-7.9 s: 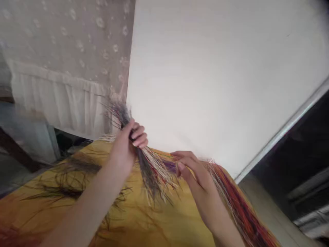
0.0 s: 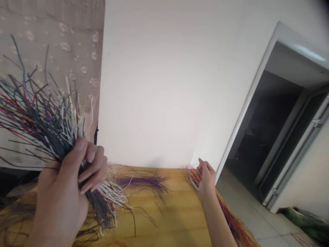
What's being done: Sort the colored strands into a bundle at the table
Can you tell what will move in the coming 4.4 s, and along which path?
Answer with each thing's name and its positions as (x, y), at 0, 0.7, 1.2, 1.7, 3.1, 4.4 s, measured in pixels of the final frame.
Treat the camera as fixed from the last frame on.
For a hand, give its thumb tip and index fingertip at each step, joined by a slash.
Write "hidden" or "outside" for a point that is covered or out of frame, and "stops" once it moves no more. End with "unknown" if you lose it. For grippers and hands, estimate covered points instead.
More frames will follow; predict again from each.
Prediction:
bundle of mixed-color strands: (77, 163) (81, 163) (82, 162) (84, 161) (86, 162) (87, 164)
left hand: (93, 141)/(90, 162) (94, 141)/(91, 163) (95, 140)/(91, 163) (95, 141)/(91, 164) (100, 142)/(95, 164) (99, 141)/(95, 164)
right hand: (200, 157)/(205, 171) (193, 156)/(197, 167) (192, 156)/(194, 164) (195, 156)/(198, 165) (202, 155)/(205, 170) (203, 154)/(203, 166)

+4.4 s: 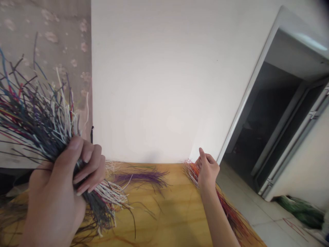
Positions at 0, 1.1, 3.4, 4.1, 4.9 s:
bundle of mixed-color strands: (75, 163) (75, 164) (116, 167) (105, 162) (109, 162)
thin orange strand: hidden hidden hidden (133, 171) (200, 146)
left hand: (88, 138)/(85, 163) (91, 139)/(86, 164) (138, 157)/(144, 157) (124, 148)/(133, 147) (125, 150)/(134, 152)
right hand: (201, 148)/(202, 161) (201, 150)/(207, 165) (144, 211)/(167, 216) (153, 196)/(148, 198) (185, 157)/(185, 159)

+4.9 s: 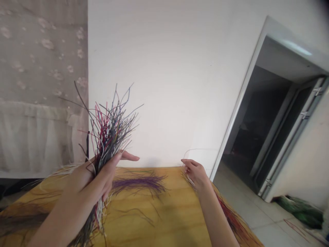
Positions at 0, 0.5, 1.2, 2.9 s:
left hand: (120, 155)/(130, 156) (123, 154)/(131, 162) (125, 155)/(132, 164) (125, 154)/(133, 164)
right hand: (182, 160)/(182, 162) (189, 157)/(192, 162) (188, 158)/(192, 163) (193, 157)/(194, 158)

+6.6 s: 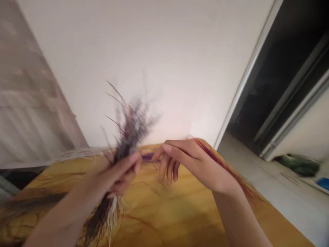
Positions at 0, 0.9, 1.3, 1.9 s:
bundle of mixed-color strands: (119, 165) (99, 185) (5, 166) (32, 170)
left hand: (140, 155)/(135, 177) (97, 183)/(116, 213) outside (5, 129)/outside
right hand: (167, 147)/(160, 160) (162, 155)/(152, 154) (154, 194)/(144, 194) (157, 221)/(148, 223)

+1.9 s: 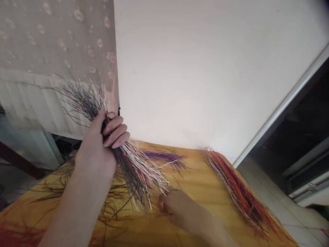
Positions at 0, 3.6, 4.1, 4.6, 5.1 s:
bundle of mixed-color strands: (117, 141) hidden (122, 143) stops
right hand: (173, 214)/(165, 213) (175, 205)/(167, 208) (178, 204)/(170, 204) (178, 198)/(179, 200) (170, 179)/(166, 179)

